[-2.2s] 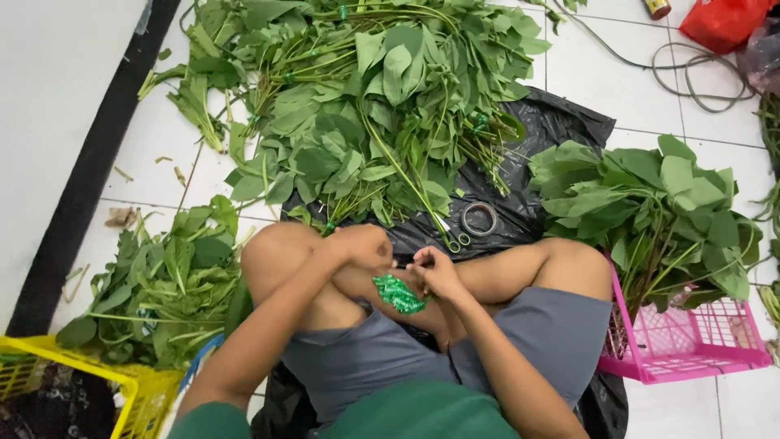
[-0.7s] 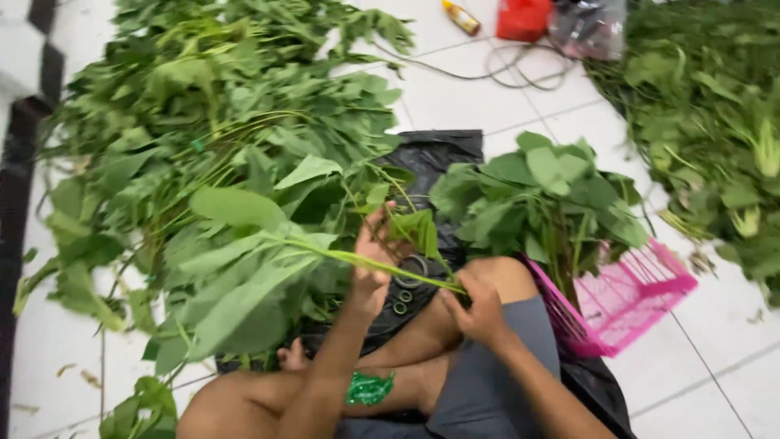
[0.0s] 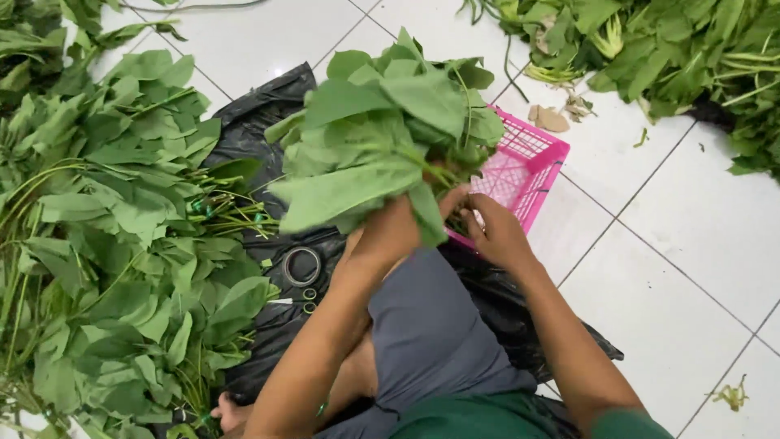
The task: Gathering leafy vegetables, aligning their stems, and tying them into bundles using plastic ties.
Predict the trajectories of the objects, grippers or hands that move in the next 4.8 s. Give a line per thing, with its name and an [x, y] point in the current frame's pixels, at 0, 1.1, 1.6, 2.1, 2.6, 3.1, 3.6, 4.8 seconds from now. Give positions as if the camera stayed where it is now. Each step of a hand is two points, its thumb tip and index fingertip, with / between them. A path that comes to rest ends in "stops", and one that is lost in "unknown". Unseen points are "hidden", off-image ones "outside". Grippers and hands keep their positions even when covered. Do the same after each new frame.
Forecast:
untied bunch of cassava leaves: [378, 171] [380, 137] stops
fan-shaped bunch of cassava leaves: hidden hidden [139, 193] [139, 193] [139, 193] [115, 225] [112, 254] [37, 307]
green plastic tie: hidden hidden [204, 195] [204, 195] [204, 195] [174, 238] [233, 311] hidden
left hand: [459, 187]/[439, 164] [440, 189]/[430, 205] [210, 351]/[207, 350] [153, 335]/[154, 329] [159, 329]/[165, 320] [200, 311]/[210, 308] [179, 310]/[218, 294] [92, 438]/[99, 423]
right hand: [463, 218]/[464, 206] [495, 210]/[490, 198] [293, 256]/[285, 258] [176, 338]/[175, 327] [182, 219]/[179, 199] [156, 252]/[187, 256] [229, 349]/[242, 343] outside/[124, 418]

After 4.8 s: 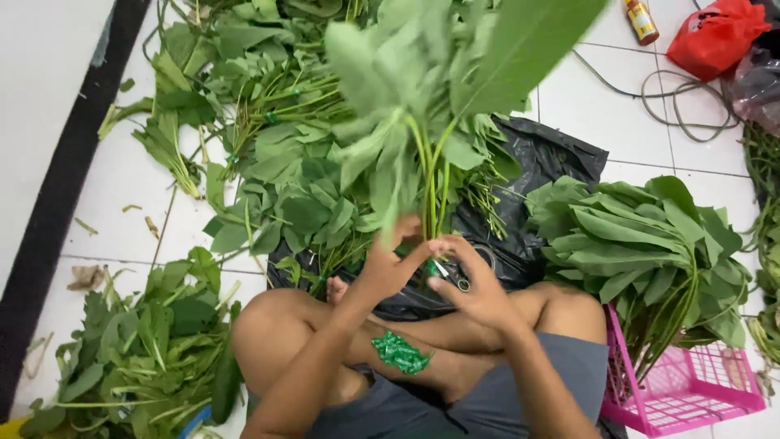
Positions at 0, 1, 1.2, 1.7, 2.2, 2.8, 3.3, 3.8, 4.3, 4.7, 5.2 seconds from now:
fan-shaped bunch of cassava leaves: [427, 122] [484, 116] [425, 102] [385, 128] [383, 137] [381, 169] [381, 160] [375, 141] [380, 125] [367, 124] [369, 115]
small green-handled scissors: [450, 277] [450, 277] [450, 277] [450, 277] [450, 277] [450, 277] [436, 263] [438, 263] [445, 264] [443, 264] [443, 270]
green plastic tie: hidden hidden hidden [410, 217] [420, 239] [415, 255] [415, 241] [415, 227] [415, 213] [404, 210] [403, 208]
left hand: [440, 242]/[439, 235] [437, 235]/[437, 227] [417, 216]/[420, 216] [423, 220]/[403, 206] [390, 188]/[397, 180] [392, 195]/[384, 215] [420, 262]/[403, 254] [425, 236]/[418, 232] [431, 222]/[428, 223] [423, 226]/[412, 208] [400, 206]/[406, 206]
right hand: [435, 283]/[436, 245] [502, 144]/[487, 114] [432, 168]/[428, 152] [436, 280]/[429, 276] [431, 267]/[420, 274] [431, 278]/[434, 273] [454, 288]/[457, 270] [451, 286]/[455, 274] [453, 285]/[455, 267] [445, 278]/[451, 261] [440, 278]/[444, 263]

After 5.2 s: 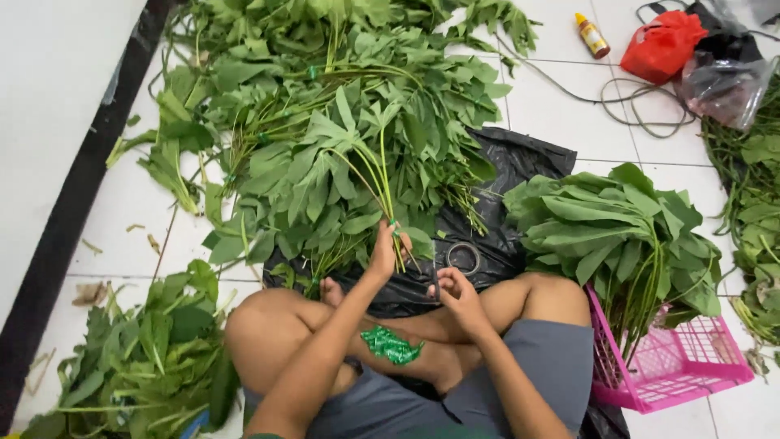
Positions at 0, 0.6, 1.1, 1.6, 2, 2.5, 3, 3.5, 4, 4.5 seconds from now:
fan-shaped bunch of cassava leaves: [360, 149] [362, 149] [360, 148] [366, 146] [367, 144] [370, 144] [368, 135] [371, 136] [361, 133] [354, 139]
small green-handled scissors: [436, 285] [410, 268] [411, 269] [420, 267] [423, 269] [423, 269] [425, 263] [427, 261] [415, 257] [416, 258]
green plastic tie: [395, 228] [391, 216] [397, 224] [403, 225] [405, 225] [408, 227] [406, 217] [408, 214] [402, 211] [400, 216]
left hand: [390, 223]/[396, 223] [392, 219]/[398, 223] [392, 219]/[404, 221] [396, 222]/[409, 222] [398, 221]/[409, 223] [401, 219]/[413, 221] [400, 218]/[415, 214] [405, 222]/[415, 216] [402, 218]/[406, 213] [399, 220]/[400, 213]
right hand: [431, 286]/[435, 274] [415, 269]/[414, 273] [415, 274]/[413, 268] [424, 275]/[419, 268] [426, 278]/[422, 271] [426, 277]/[421, 268] [422, 269]/[423, 261] [425, 260]/[425, 258] [411, 260]/[415, 254] [411, 263]/[413, 255]

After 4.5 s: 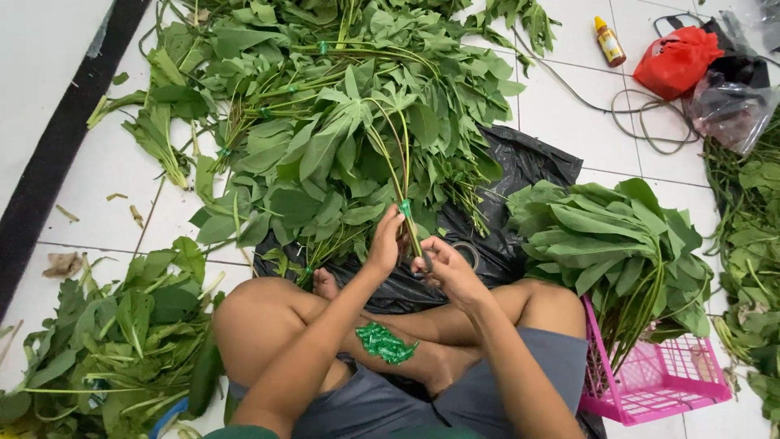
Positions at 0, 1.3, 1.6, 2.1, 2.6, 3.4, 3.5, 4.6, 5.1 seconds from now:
fan-shaped bunch of cassava leaves: [366, 124] [382, 132] [387, 133] [389, 134] [389, 134] [401, 142] stops
small green-handled scissors: [424, 256] [423, 246] [421, 251] [423, 250] [425, 252] [442, 283] stops
green plastic tie: [406, 210] [407, 220] [410, 221] [413, 221] [411, 219] [418, 224] stops
left hand: [406, 214]/[405, 206] [411, 236]/[403, 216] [415, 234]/[411, 215] [416, 236]/[412, 215] [411, 232]/[419, 226] [423, 228]/[424, 226] [426, 229]/[422, 225] [419, 226]/[419, 231] [415, 229]/[421, 229]
right hand: [416, 260]/[418, 252] [421, 255]/[420, 253] [417, 261]/[420, 257] [422, 257]/[423, 256] [424, 258]/[425, 256] [432, 246]/[431, 246] [429, 240]/[429, 241] [422, 232]/[420, 234] [423, 227]/[423, 234]

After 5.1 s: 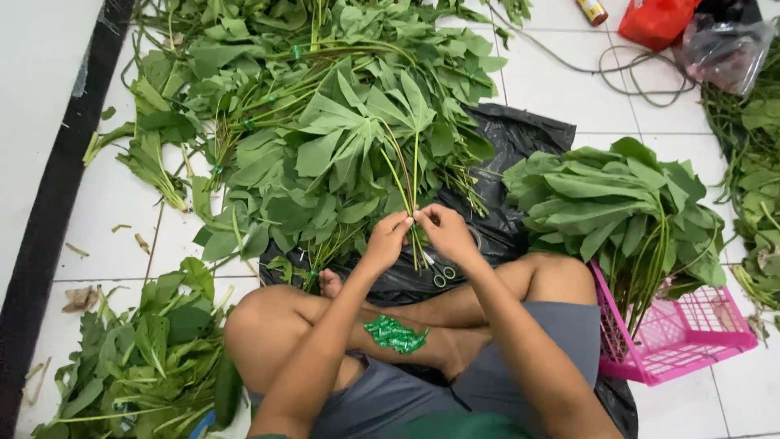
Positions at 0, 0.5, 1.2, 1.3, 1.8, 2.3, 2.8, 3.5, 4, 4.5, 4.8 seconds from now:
fan-shaped bunch of cassava leaves: [384, 134] [382, 139] [382, 132] [382, 132] [376, 139] [373, 142] [374, 144] [378, 142] [395, 156] [414, 167] [419, 167]
green plastic tie: [413, 217] [414, 224] [413, 215] [413, 217] [411, 225] [410, 234] [417, 247] hidden hidden hidden hidden
left hand: [411, 220]/[417, 220] [410, 220]/[411, 210] [413, 222]/[417, 208] [409, 220]/[414, 212] [405, 205]/[408, 227] [404, 200]/[407, 221] [403, 199]/[404, 219] [413, 207]/[408, 217] [421, 222]/[418, 238] [436, 235]/[436, 254] [449, 248]/[442, 258]
right hand: [418, 218]/[419, 225] [421, 217]/[419, 223] [422, 211]/[423, 219] [419, 211]/[423, 221] [412, 227]/[412, 230] [416, 231]/[410, 236] [420, 251]/[417, 262] [436, 281]/[446, 280] [451, 290]/[444, 297] [436, 288]/[439, 284] [445, 270]/[438, 274]

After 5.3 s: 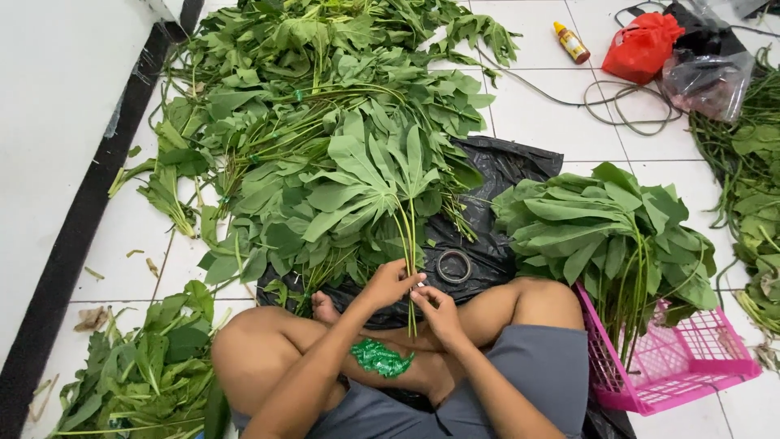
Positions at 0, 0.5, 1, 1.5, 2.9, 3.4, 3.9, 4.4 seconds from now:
fan-shaped bunch of cassava leaves: [385, 195] [384, 194] [384, 192] [382, 191] [352, 190] stops
green plastic tie: hidden hidden hidden [411, 299] [336, 309] [342, 311] [323, 320] [320, 319]
left hand: [420, 278]/[412, 282] [421, 274]/[416, 277] [415, 274]/[413, 271] [400, 266]/[402, 254] [320, 312]/[314, 308] [321, 306]/[309, 307] [316, 320]/[314, 324] [310, 314]/[308, 314]
right hand: [411, 297]/[411, 298] [418, 296]/[415, 293] [420, 298]/[418, 301] [417, 300]/[412, 297] [340, 310]/[334, 305] [348, 314]/[346, 303] [321, 323]/[321, 316] [321, 321]/[320, 320]

